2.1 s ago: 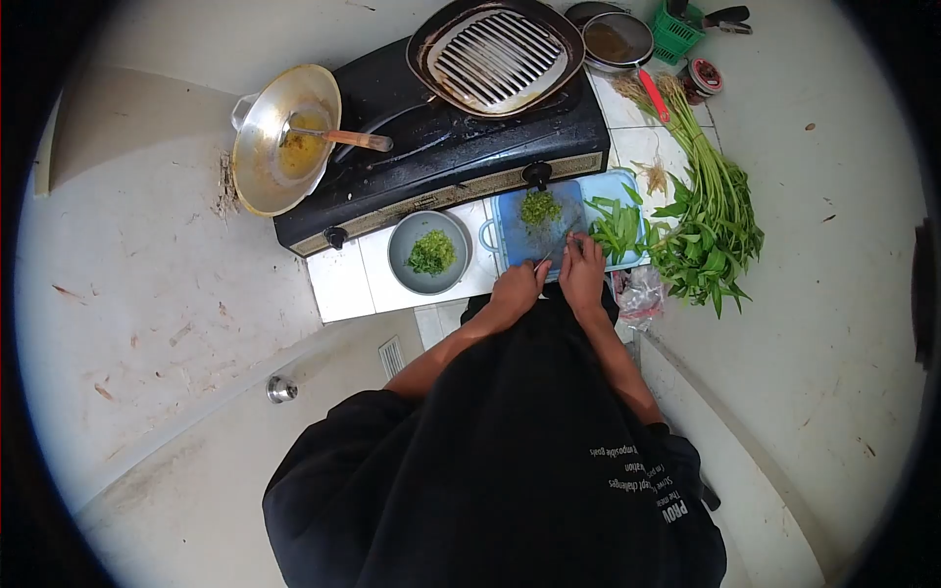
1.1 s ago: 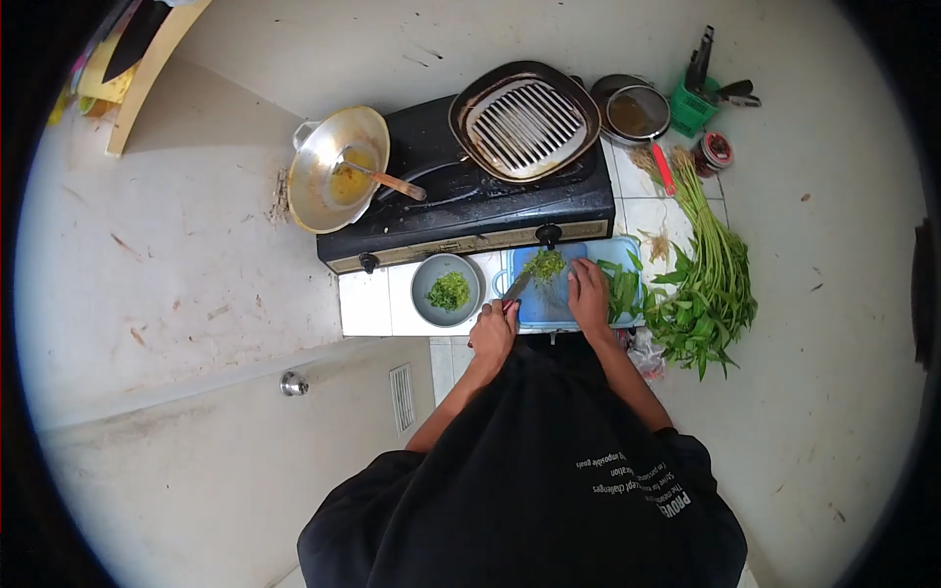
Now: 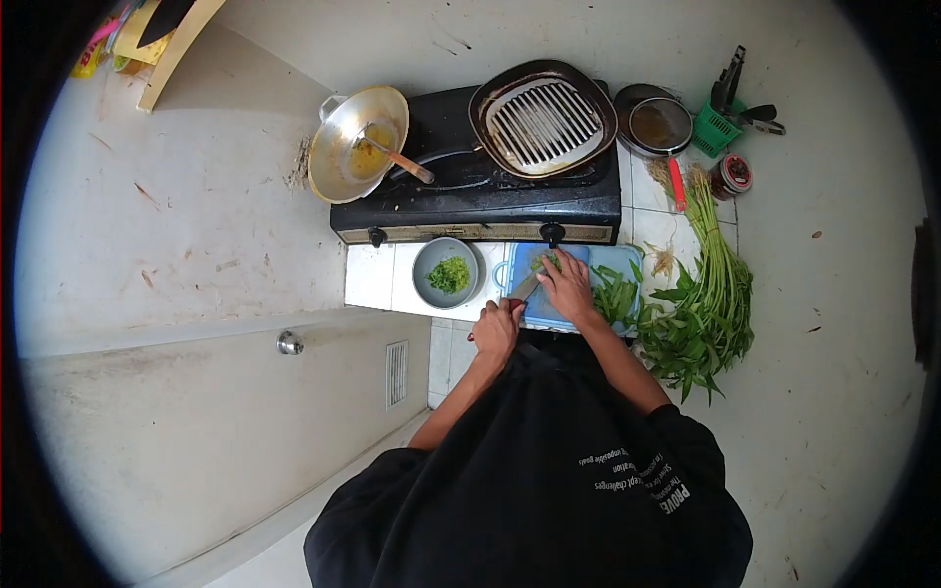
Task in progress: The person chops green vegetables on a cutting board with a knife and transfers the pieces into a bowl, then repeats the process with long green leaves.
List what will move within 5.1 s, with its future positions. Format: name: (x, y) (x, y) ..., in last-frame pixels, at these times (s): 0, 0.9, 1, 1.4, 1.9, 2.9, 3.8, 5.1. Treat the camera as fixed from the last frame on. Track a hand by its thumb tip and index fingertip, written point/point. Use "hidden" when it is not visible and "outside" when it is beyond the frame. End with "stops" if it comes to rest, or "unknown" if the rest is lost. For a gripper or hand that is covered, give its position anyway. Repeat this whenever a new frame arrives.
kitchen knife: (522, 293) (520, 283) (515, 280) (516, 281) (510, 283) (506, 300) hidden (529, 270)
pile of chopped green stems: (545, 265) (543, 269) (544, 270) (544, 272) (546, 274) (543, 271) (454, 276) (455, 276)
left hand: (521, 303)/(506, 303) (513, 293)/(512, 310) (509, 287)/(505, 301) (507, 291)/(503, 302) (501, 293)/(497, 306) (508, 294)/(504, 306) (510, 308)/(510, 296) (521, 281)/(509, 285)
right hand: (539, 274)/(545, 253) (539, 272)/(545, 251) (545, 273)/(557, 251) (536, 278)/(547, 252) (548, 281)/(536, 263) (533, 257)/(526, 250) (442, 269)/(430, 260) (566, 276)/(569, 262)

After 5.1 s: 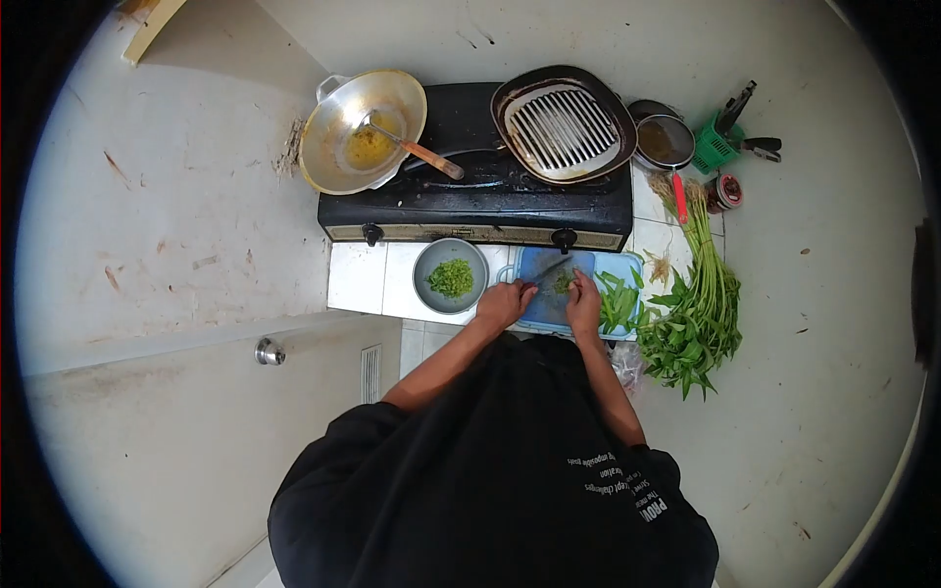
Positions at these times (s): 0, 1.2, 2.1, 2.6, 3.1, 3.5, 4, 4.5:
kitchen knife: (540, 275) (522, 295) (516, 313) hidden hidden hidden hidden (548, 313)
left hand: (532, 286)/(516, 289) (519, 304)/(511, 316) (520, 308)/(509, 318) (520, 317)/(511, 322) (520, 323)/(519, 313) (519, 325)/(516, 306) (521, 322)/(519, 308) (523, 330)/(523, 317)
right hand: (573, 281)/(576, 267) (551, 291)/(563, 261) (569, 295)/(556, 282) (461, 272)/(449, 260) (436, 272)/(428, 263) (446, 274)/(434, 265) (452, 279)/(436, 266) (460, 278)/(446, 264)

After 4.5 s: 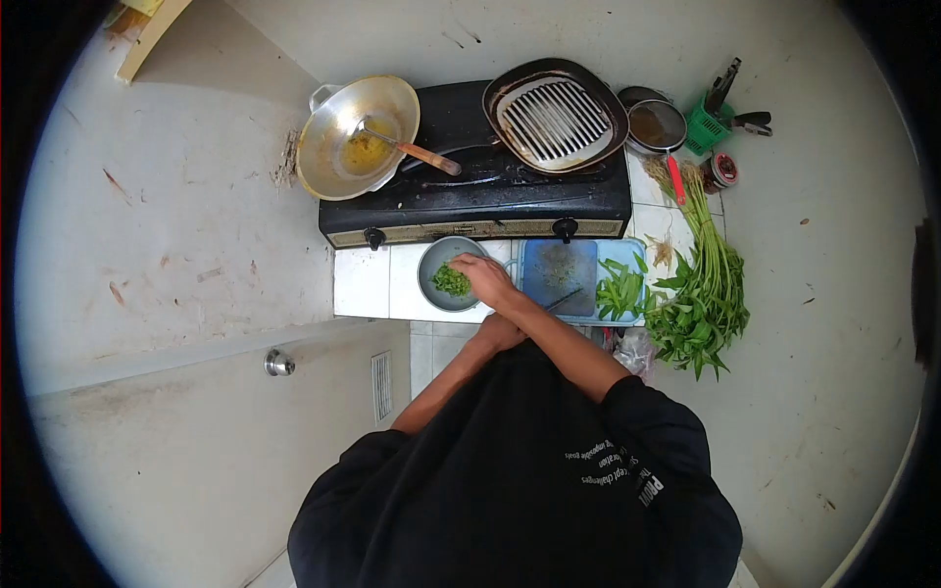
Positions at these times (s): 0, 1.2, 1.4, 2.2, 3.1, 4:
kitchen knife: (554, 304) (542, 286) (541, 282) (556, 273) stops
left hand: (531, 323)/(530, 310) (533, 299)/(525, 297) (528, 301)/(522, 293) (550, 289)/(537, 285) stops
right hand: (465, 274)/(449, 261) (465, 272)/(453, 266) (476, 263)/(466, 256) (636, 294)/(649, 279) (636, 294)/(648, 278) (634, 297)/(639, 294)

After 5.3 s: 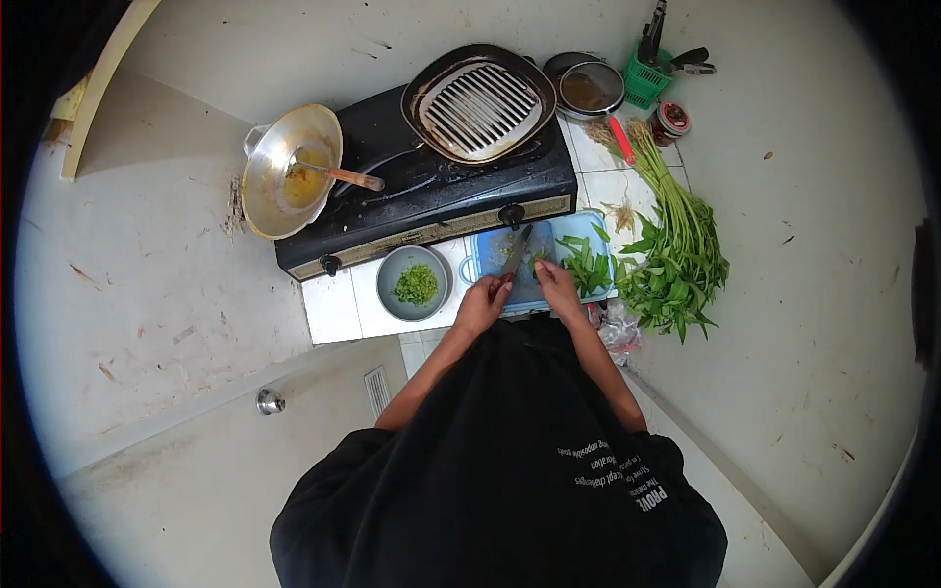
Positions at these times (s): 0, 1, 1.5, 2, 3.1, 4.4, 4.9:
kitchen knife: (509, 266) (599, 281) (617, 283) stops
left hand: (508, 283)/(498, 286) (540, 265)/(533, 260) (537, 266)/(529, 253) (574, 265)/(576, 260) (575, 277)/(571, 277) (568, 270)/(566, 270) (567, 263)/(563, 263)
right hand: (535, 260)/(535, 256) (596, 295)/(588, 295) (614, 297)/(606, 297) (605, 296)/(599, 296) (611, 294)/(606, 291) stops

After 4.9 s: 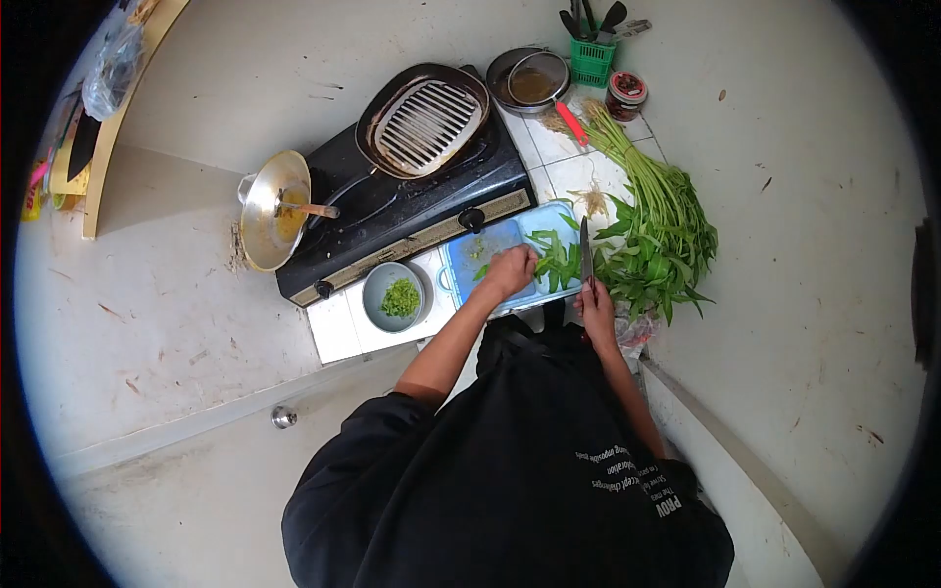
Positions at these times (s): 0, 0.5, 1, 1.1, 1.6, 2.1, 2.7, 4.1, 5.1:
kitchen knife: (588, 266) (574, 266) (530, 282) (530, 282) (534, 285) (533, 281) (531, 283) (530, 288) (541, 282)
long green leaf: (529, 257) (507, 261) stops
left hand: (533, 257)/(531, 258) (493, 261)/(494, 256) (498, 260)/(493, 254) (499, 261)/(493, 255) (499, 261)/(495, 256) (499, 266)/(497, 263) (498, 269)/(497, 264) (497, 280)/(500, 269) (497, 269)/(502, 260)
right hand: (583, 280)/(581, 277) (574, 280)/(570, 279) (543, 298)/(547, 294) (543, 298)/(547, 294) (545, 299)/(551, 297) (544, 295)/(548, 294) (541, 297)/(545, 295) (540, 302)/(545, 300) (549, 299)/(552, 295)

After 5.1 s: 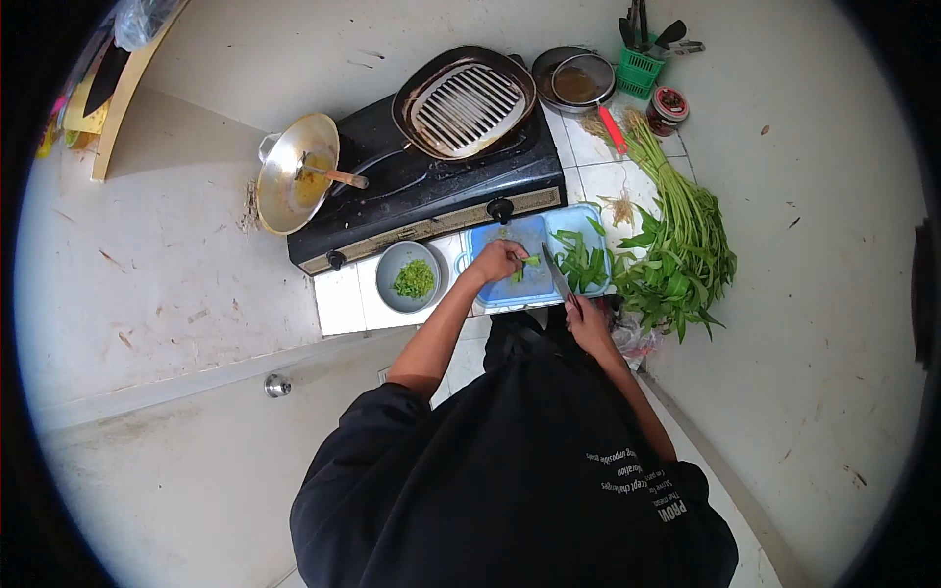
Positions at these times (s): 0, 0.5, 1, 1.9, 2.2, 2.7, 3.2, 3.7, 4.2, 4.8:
kitchen knife: (560, 282) (559, 283) (560, 280) (542, 281) (540, 275) (537, 276) (538, 281) (532, 274) stops
right hand: (566, 301)/(569, 297) (565, 299)/(566, 297) (566, 298)/(566, 295) (549, 296)/(551, 294) (550, 293)/(553, 290) (546, 294)/(549, 287) stops

